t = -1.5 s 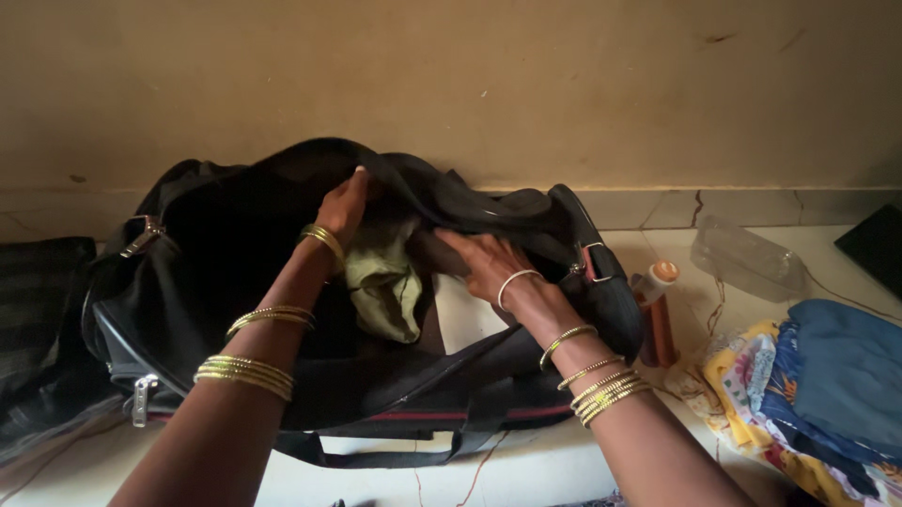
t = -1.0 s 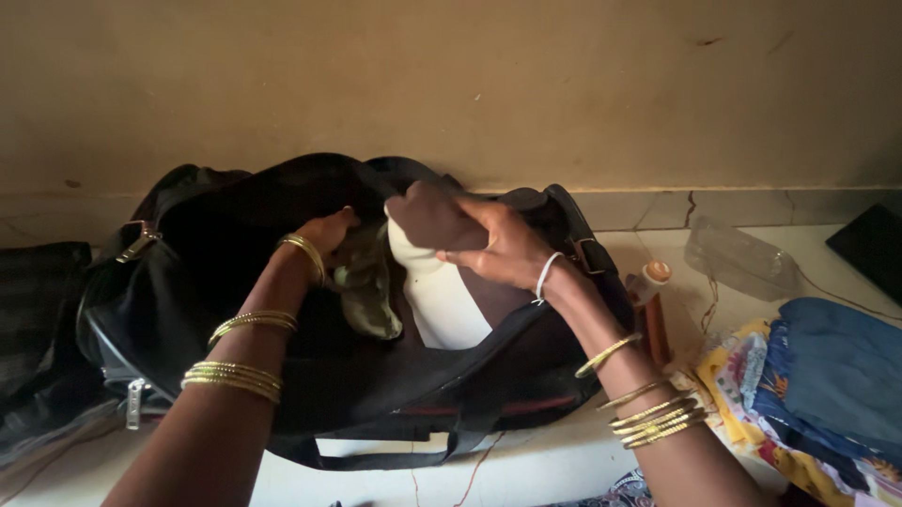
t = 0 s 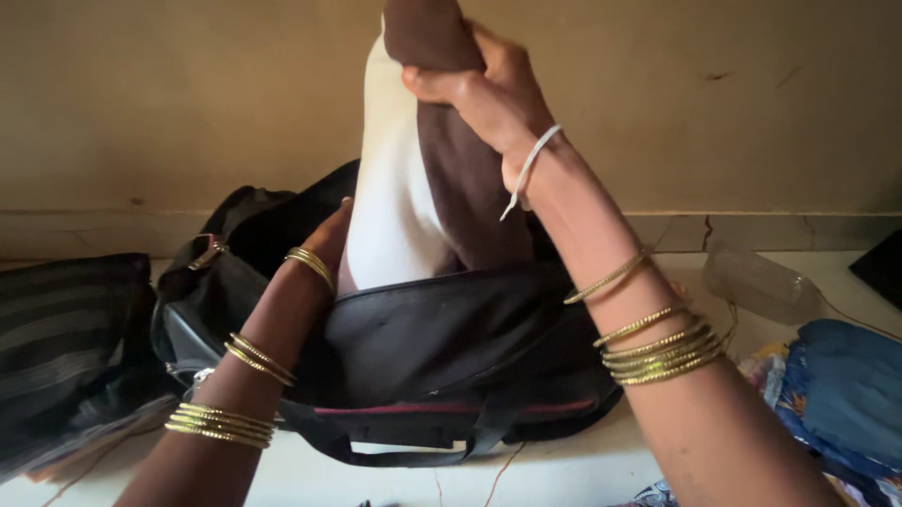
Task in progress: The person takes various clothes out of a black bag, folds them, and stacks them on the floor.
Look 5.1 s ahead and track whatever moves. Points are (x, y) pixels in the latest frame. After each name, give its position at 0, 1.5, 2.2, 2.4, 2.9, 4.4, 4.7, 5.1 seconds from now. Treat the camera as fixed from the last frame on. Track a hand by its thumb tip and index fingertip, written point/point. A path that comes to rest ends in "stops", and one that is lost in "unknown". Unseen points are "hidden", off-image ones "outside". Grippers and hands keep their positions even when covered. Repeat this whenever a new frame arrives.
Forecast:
brown and cream striped cloth: (430, 169) (400, 262) (387, 223) (407, 205) (346, 190) (341, 248) (345, 251) (351, 250)
left hand: (354, 196)/(390, 210) (329, 250)/(380, 233) (293, 192)/(349, 176) (299, 179)/(355, 165) (318, 193)/(382, 172) (297, 257)/(327, 223) (295, 256)/(318, 224) (331, 258)/(340, 229)
right hand: (407, 81)/(420, 45) (435, 187)/(453, 193) (452, 198)/(427, 212) (478, 187)/(473, 159) (413, 229)/(357, 174) (321, 304)/(292, 215) (358, 239)/(324, 175) (345, 286)/(314, 240)

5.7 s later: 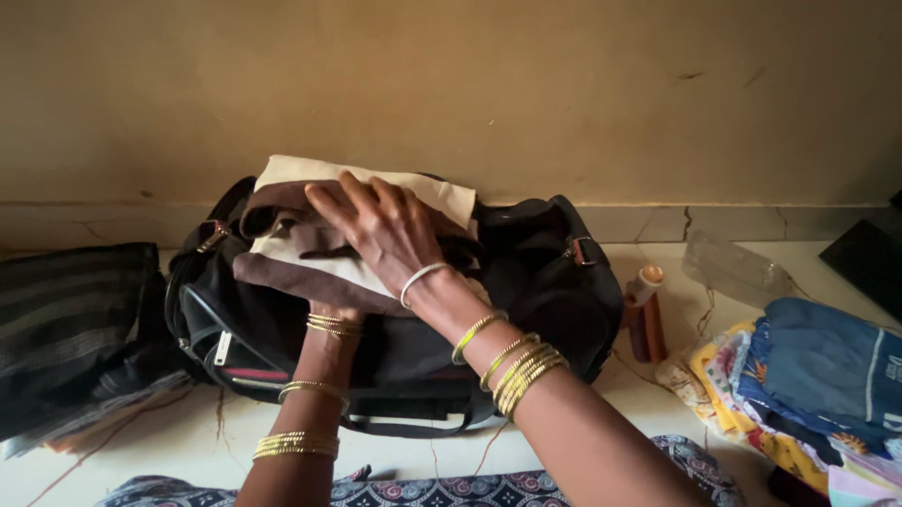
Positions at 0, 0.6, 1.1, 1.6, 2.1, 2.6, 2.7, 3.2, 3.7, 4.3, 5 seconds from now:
left hand: (312, 245)/(332, 217) (310, 251)/(323, 224) (310, 255)/(317, 228) (340, 257)/(341, 233) (344, 258)/(338, 234) (364, 258)/(355, 230) (369, 259)/(359, 233) (375, 266)/(361, 243) (380, 267)/(368, 243) stops
right hand: (356, 229)/(315, 186) (347, 266)/(323, 216) (353, 230)/(331, 203) (351, 260)/(345, 205) (387, 248)/(362, 202) (314, 274)/(333, 200) (289, 269)/(303, 186) (288, 255)/(286, 205) (308, 269)/(282, 205) (365, 251)/(342, 193) (371, 251)/(336, 210)

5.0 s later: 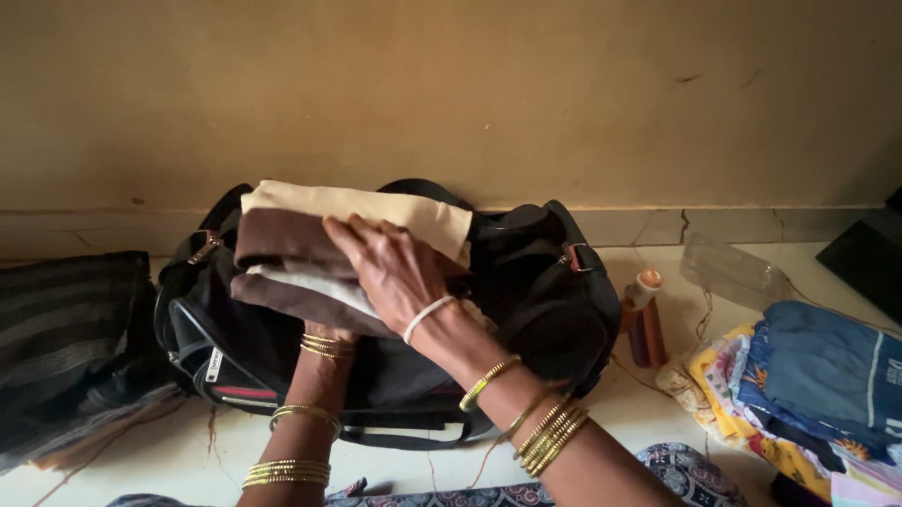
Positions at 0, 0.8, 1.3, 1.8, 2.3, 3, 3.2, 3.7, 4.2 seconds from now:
brown and cream striped cloth: (350, 253) (337, 246) (329, 240) (334, 243) (331, 242) (337, 255) (341, 255) (340, 203) (394, 209)
left hand: (379, 278)/(368, 252) (368, 274)/(345, 239) (368, 272)/(345, 237) (367, 273)/(343, 236) (379, 273)/(356, 233) (373, 287)/(354, 245) (379, 287)/(356, 244) (285, 193)/(332, 171) (307, 186)/(346, 196)
right hand: (369, 260)/(333, 218) (406, 253)/(353, 213) (406, 298)/(339, 245) (426, 286)/(384, 239) (303, 283)/(307, 206) (337, 306)/(304, 245) (375, 340)/(311, 260) (355, 268)/(327, 178) (452, 167)/(444, 179)

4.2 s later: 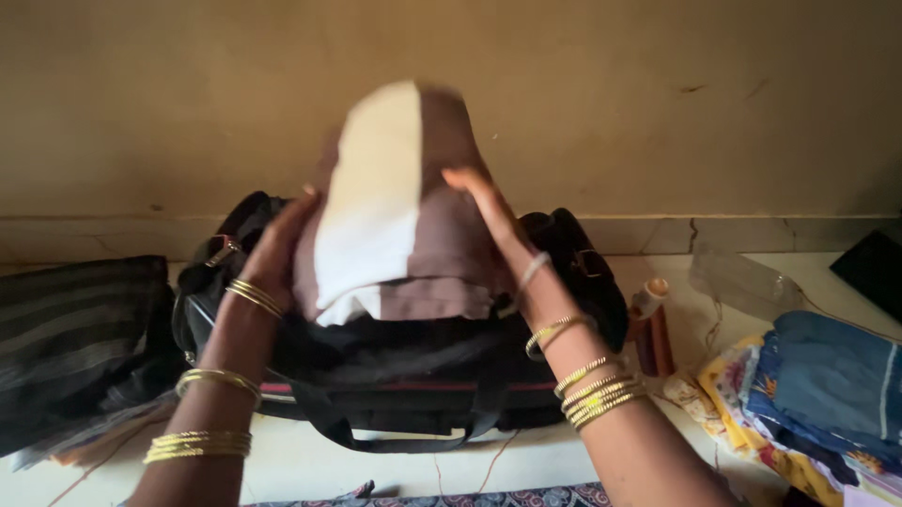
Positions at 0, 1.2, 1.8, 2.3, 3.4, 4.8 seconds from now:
brown and cream striped cloth: (395, 211) (341, 231) outside outside outside outside
black cloth with grey stripes: (82, 339) (82, 339) (82, 339) (82, 339) (82, 339) (24, 311)
left hand: (313, 190)/(350, 200) (273, 203)/(304, 195) outside outside outside (51, 308)/(65, 327)
right hand: (448, 170)/(442, 182) (459, 177)/(434, 190) (84, 189)/(118, 195) outside outside/(22, 491) (120, 377)/(117, 378)

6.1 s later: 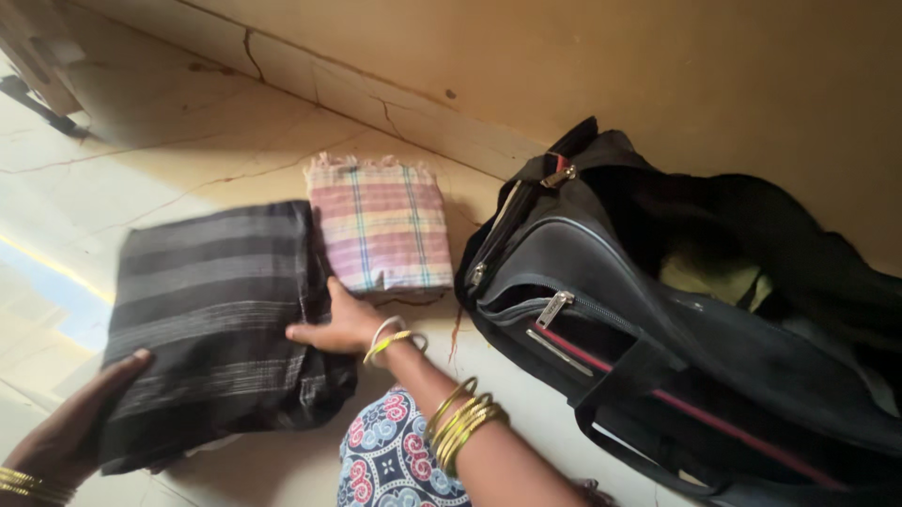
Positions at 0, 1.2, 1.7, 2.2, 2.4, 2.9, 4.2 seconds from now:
black cloth with grey stripes: (218, 331) (205, 302) (207, 306) (195, 320) stops
pink plaid folded cloth bundle: (381, 228) (381, 228) (381, 228) (379, 224) (381, 221) (382, 229) (162, 274)
left hand: (144, 365)/(160, 369) (234, 285)/(204, 250) (227, 283)/(196, 250) (372, 189)/(325, 178) (376, 188)/(327, 180) (347, 200)/(351, 211) (70, 255)/(116, 253)
right hand: (291, 324)/(342, 276) (287, 331)/(267, 285) (303, 331)/(286, 297) (403, 263)/(409, 234) (401, 260)/(408, 248) (412, 237)/(450, 258) (234, 278)/(294, 228)

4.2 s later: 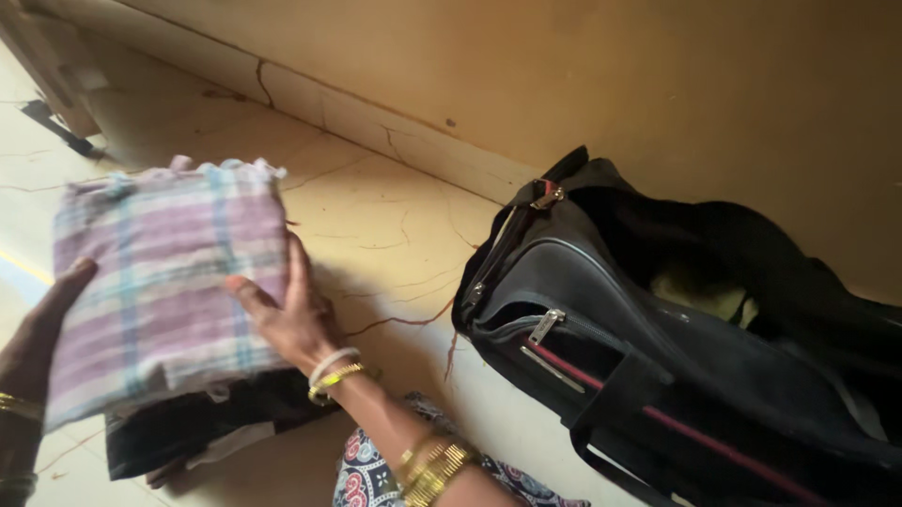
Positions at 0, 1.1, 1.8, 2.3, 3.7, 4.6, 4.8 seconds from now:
black cloth with grey stripes: (204, 420) (379, 292) (365, 299) stops
pink plaid folded cloth bundle: (172, 289) (390, 204) (382, 198) (388, 196) (356, 202) stops
left hand: (88, 271)/(131, 270) (348, 171)/(349, 195) (346, 167)/(344, 190) (391, 156)/(399, 122) (658, 247)/(641, 251) (546, 317)/(540, 309) (544, 314)/(540, 307)
right hand: (240, 292)/(299, 245) (434, 216)/(443, 221) (376, 202)/(388, 169) (378, 213)/(395, 180) (739, 342)/(702, 335) (700, 414)/(688, 388) (681, 390)/(677, 354)

